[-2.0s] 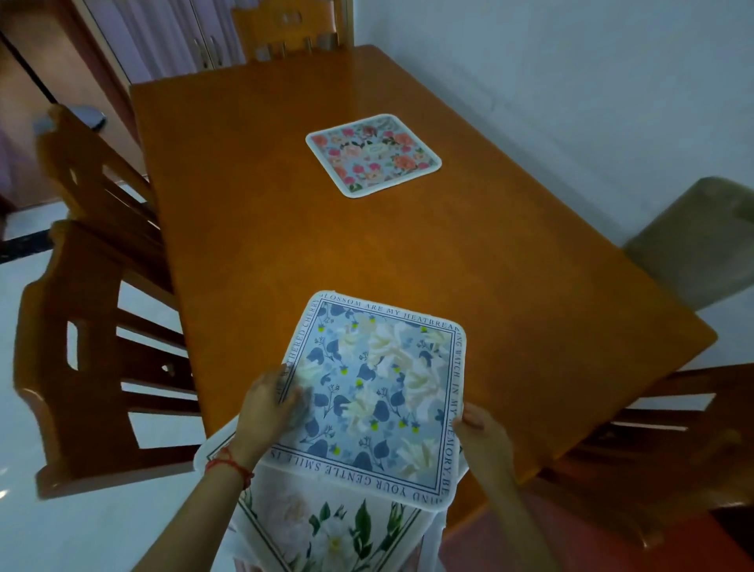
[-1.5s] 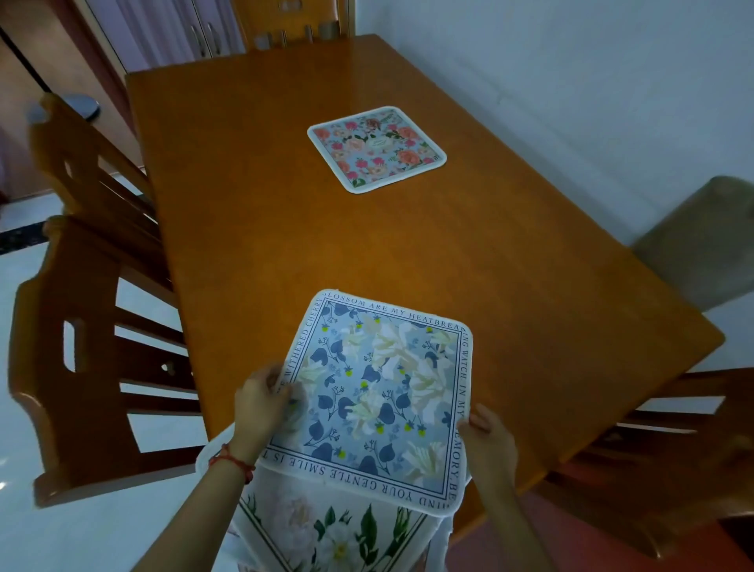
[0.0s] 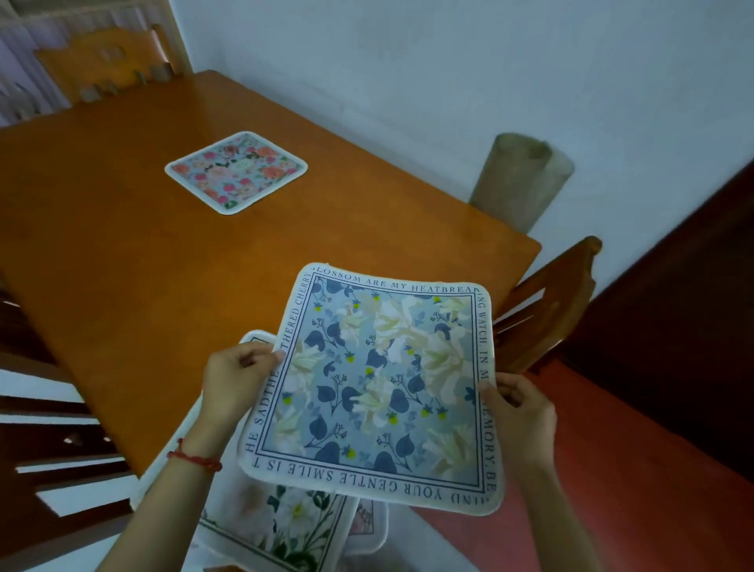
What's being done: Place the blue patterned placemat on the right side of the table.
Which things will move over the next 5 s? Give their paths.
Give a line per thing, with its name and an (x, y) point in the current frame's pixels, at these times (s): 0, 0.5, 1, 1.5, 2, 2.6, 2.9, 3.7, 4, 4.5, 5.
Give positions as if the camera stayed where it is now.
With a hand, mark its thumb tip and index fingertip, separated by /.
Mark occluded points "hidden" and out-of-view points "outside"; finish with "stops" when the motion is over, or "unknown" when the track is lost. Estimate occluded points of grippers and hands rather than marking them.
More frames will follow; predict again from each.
blue floral placemat with lettered border: (379, 377) (525, 400) (679, 437) (698, 352) (649, 283) (568, 241) (525, 248) (435, 261) (421, 266) (408, 278) (398, 277)
left hand: (282, 350)/(283, 357) (436, 349)/(427, 335) (580, 371)/(594, 367) (622, 292)/(632, 287) (580, 241)/(590, 237) (524, 233)/(522, 238) (485, 253)/(487, 254) (391, 276)/(391, 282) (383, 281)/(384, 284) (375, 300)/(377, 303) (365, 302)/(365, 306)
right hand: (481, 381)/(481, 378) (654, 438)/(664, 438) outside outside outside (634, 212)/(633, 207) (575, 209)/(579, 201) (478, 216)/(475, 212) (463, 224)/(459, 220) (449, 237)/(445, 235) (438, 235)/(435, 234)

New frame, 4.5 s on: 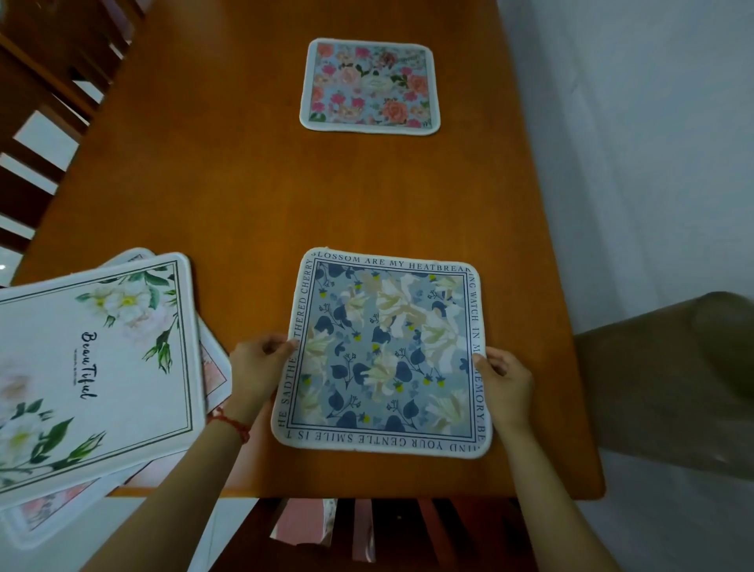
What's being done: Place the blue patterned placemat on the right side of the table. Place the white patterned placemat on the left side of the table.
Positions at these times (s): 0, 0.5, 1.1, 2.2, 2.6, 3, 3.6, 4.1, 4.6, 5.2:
left hand: (294, 338)/(294, 343) (293, 330)/(293, 333) (295, 335)/(293, 341) (285, 375)/(281, 354) (231, 439)/(216, 416) (131, 540)/(110, 516) outside outside outside outside
right hand: (476, 356)/(477, 349) (472, 339)/(475, 334) (474, 345)/(476, 338) (429, 373)/(437, 347) (365, 403)/(372, 367) (268, 443)/(265, 395) outside outside outside outside

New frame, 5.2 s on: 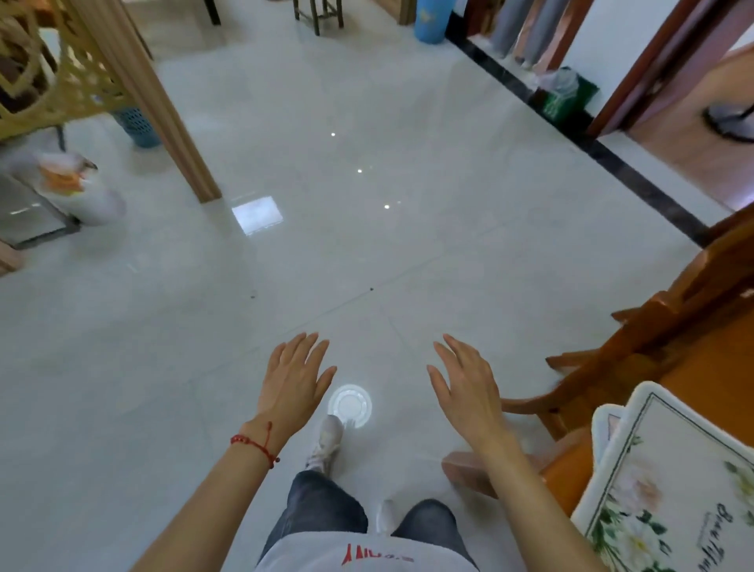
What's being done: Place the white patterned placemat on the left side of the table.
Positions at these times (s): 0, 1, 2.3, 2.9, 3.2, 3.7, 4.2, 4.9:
white floral placemat reading 'Beautiful': (710, 537) (710, 537) (710, 537) (710, 537) (709, 536) (721, 536) outside outside
left hand: (332, 356)/(318, 362) (504, 324)/(486, 321) (713, 439)/(708, 431) (721, 448)/(729, 445) (727, 447)/(728, 442) (741, 446)/(742, 442) outside (739, 348)/(746, 342)
right hand: (431, 364)/(437, 348) (560, 409)/(568, 414) outside outside outside outside outside outside

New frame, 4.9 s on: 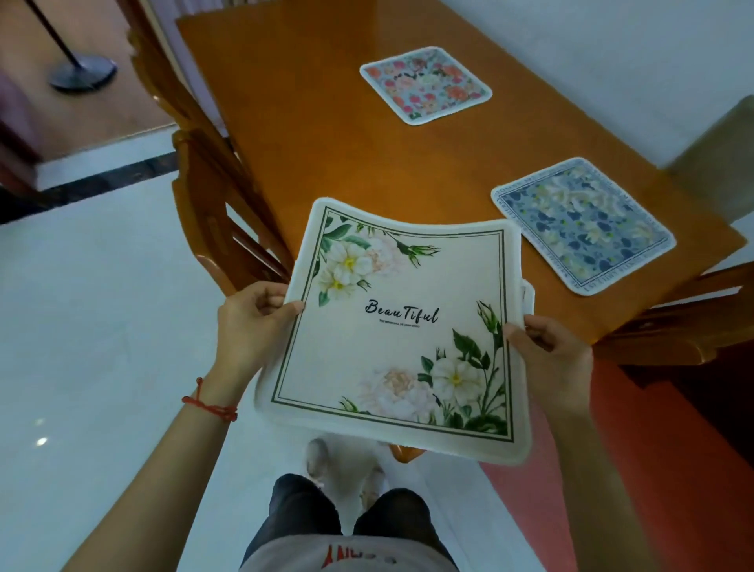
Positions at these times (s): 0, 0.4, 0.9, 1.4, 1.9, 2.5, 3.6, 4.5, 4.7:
white floral placemat reading 'Beautiful': (402, 316) (326, 325) (118, 371) outside outside outside (8, 46) (112, 15) (132, 20)
left hand: (301, 297)/(297, 291) (210, 331)/(202, 323) outside outside outside outside outside outside outside
right hand: (508, 324)/(513, 316) (440, 313)/(441, 303) (247, 332)/(247, 317) (87, 332)/(95, 315) (58, 225)/(70, 216) (26, 136)/(26, 129) (73, 40)/(65, 28) (142, 32)/(140, 23) (156, 38)/(157, 31)

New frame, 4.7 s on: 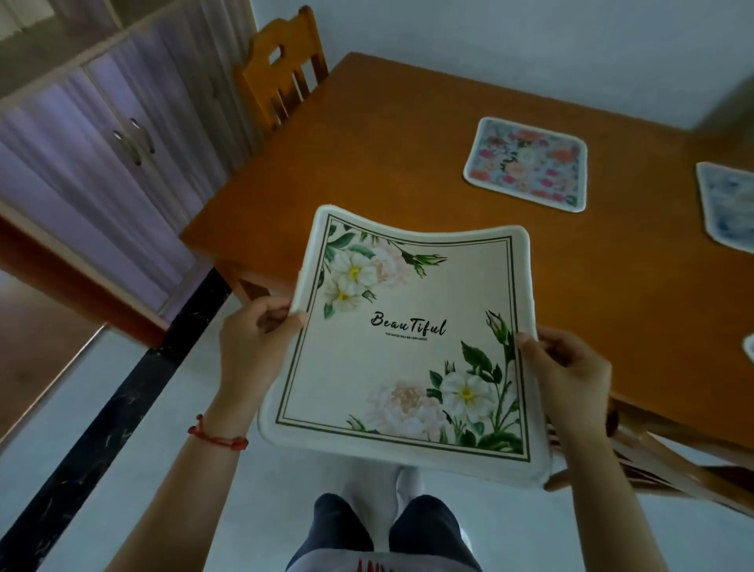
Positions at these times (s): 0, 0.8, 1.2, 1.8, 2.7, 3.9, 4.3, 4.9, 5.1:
white floral placemat reading 'Beautiful': (408, 327) (462, 264) (461, 262) (459, 265) (458, 266) (457, 269) (458, 262) stops
left hand: (303, 313)/(299, 303) (406, 224)/(401, 215) (409, 219)/(404, 213) (409, 223)/(406, 218) (403, 228)/(399, 221) (401, 231)/(399, 224) (422, 234)/(414, 224) (450, 252)/(436, 241) (471, 260)/(459, 246)
right hand: (521, 336)/(523, 328) (564, 250)/(567, 243) (548, 246)/(553, 238) (535, 253)/(537, 249) (535, 265)/(537, 260) (535, 269)/(537, 265) (523, 262)/(532, 257) (509, 281)/(521, 270) (532, 292)/(544, 281)

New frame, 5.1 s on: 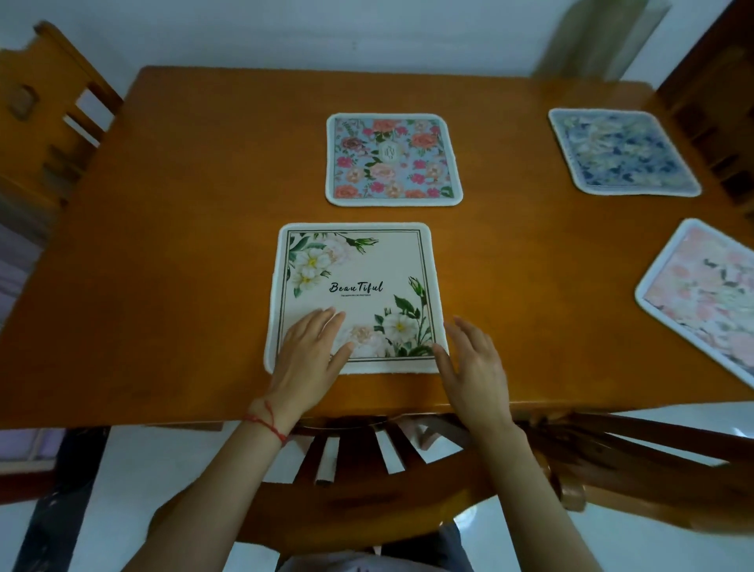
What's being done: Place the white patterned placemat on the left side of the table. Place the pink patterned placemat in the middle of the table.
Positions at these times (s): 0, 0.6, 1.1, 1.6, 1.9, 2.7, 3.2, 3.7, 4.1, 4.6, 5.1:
left hand: (354, 341)/(340, 311) (520, 373)/(496, 335) (669, 437)/(630, 386) outside outside outside outside outside outside outside outside
right hand: (434, 347)/(443, 325) (599, 408)/(610, 389) (733, 518)/(749, 509) outside outside outside outside outside outside outside outside

